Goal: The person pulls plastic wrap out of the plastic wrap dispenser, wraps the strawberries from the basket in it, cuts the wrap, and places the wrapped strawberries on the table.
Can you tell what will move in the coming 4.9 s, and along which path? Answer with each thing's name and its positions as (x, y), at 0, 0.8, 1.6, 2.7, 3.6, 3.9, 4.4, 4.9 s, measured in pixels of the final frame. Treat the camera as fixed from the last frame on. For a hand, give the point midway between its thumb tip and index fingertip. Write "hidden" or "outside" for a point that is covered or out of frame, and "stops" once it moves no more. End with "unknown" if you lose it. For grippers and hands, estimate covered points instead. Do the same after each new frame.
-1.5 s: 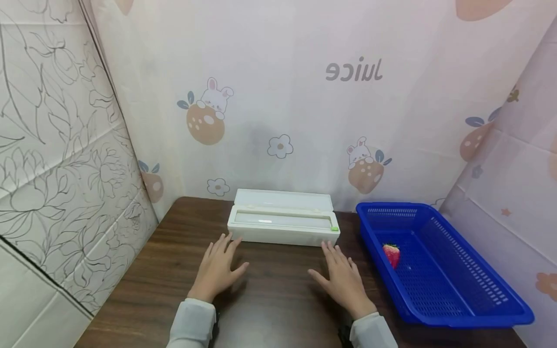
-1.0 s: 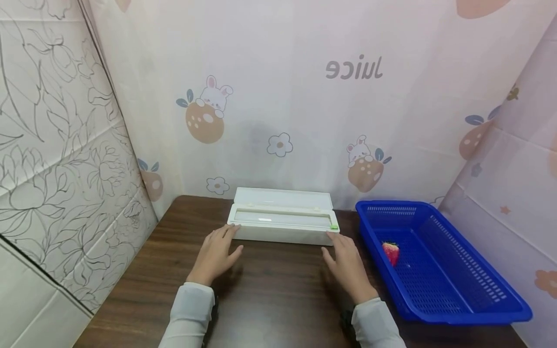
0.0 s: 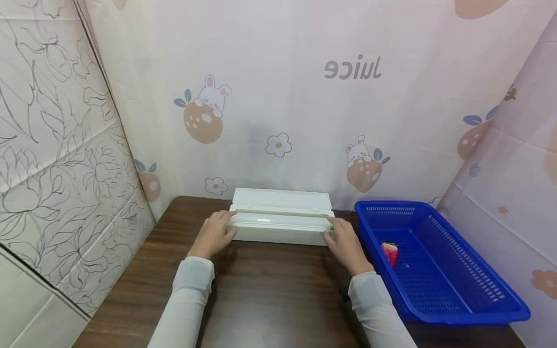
left hand: (243, 220) (253, 222) (252, 221) (250, 218) (255, 220) (254, 219) (254, 216) (253, 212)

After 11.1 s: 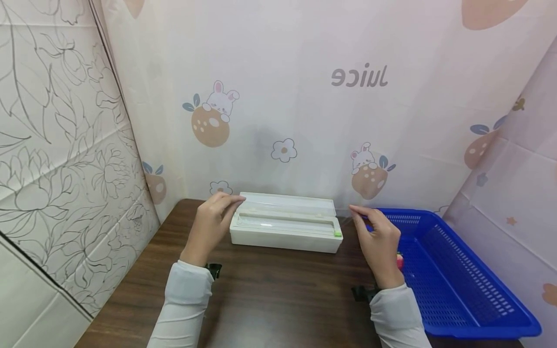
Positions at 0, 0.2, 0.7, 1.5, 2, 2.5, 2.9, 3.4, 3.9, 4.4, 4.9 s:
clear plastic wrap sheet: (292, 211) (293, 211) (293, 211) (294, 210) (294, 211) (294, 211) (294, 212) (294, 213) (294, 217) (296, 219) (295, 224)
left hand: (249, 203) (249, 203) (249, 202) (247, 202) (246, 203) (245, 204) (244, 205) (242, 206) (243, 214) (243, 219) (238, 225)
right hand: (362, 210) (363, 210) (365, 210) (367, 211) (370, 210) (372, 212) (374, 213) (376, 215) (377, 222) (379, 224) (378, 228)

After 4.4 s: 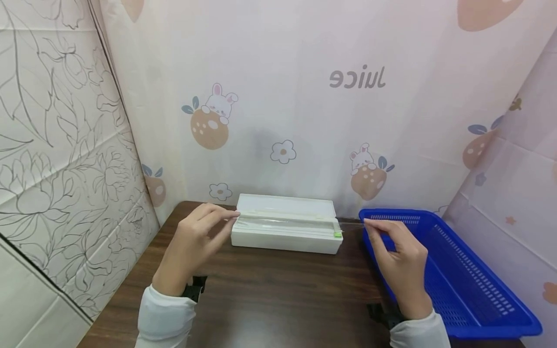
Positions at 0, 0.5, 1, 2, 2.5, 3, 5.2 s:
clear plastic wrap sheet: (295, 220) (294, 225) (294, 233) (292, 249) (291, 260) (288, 266) (283, 290)
left hand: (242, 220) (237, 226) (239, 235) (242, 248) (242, 260) (243, 274) (243, 307)
right hand: (378, 225) (377, 228) (379, 237) (370, 253) (362, 264) (355, 280) (346, 331)

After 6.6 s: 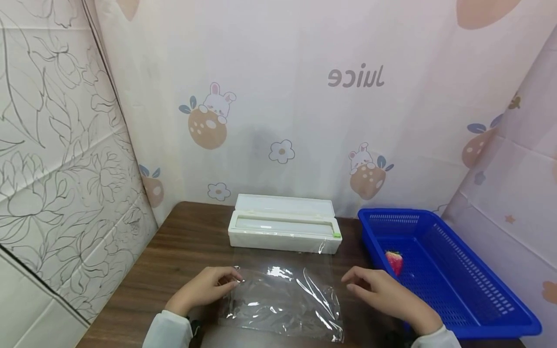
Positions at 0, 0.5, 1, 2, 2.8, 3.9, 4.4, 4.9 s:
left hand: (247, 284) (248, 284) (249, 283) (248, 275) (234, 270) (223, 268) (219, 268) (218, 269)
right hand: (354, 288) (363, 274) (377, 263) (398, 255) (401, 259) (403, 267) stops

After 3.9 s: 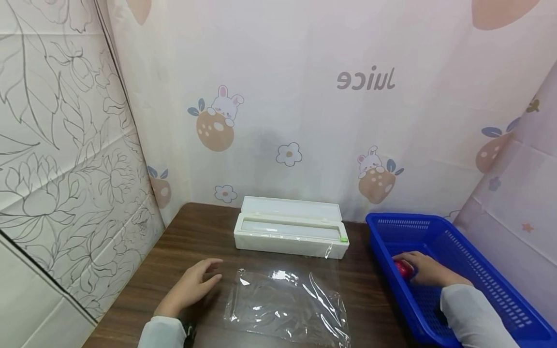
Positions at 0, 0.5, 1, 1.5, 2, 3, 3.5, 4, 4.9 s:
red strawberry: (404, 269) (404, 268) (404, 269) (406, 267) (408, 261) (400, 252) (389, 254) (379, 258) (360, 264)
left hand: (229, 270) (225, 271) (224, 272) (227, 271) (228, 271) (232, 270) (234, 269) (238, 269) (248, 270)
right hand: (413, 274) (411, 273) (413, 273) (417, 271) (421, 262) (408, 253) (398, 255) (387, 259) (367, 265)

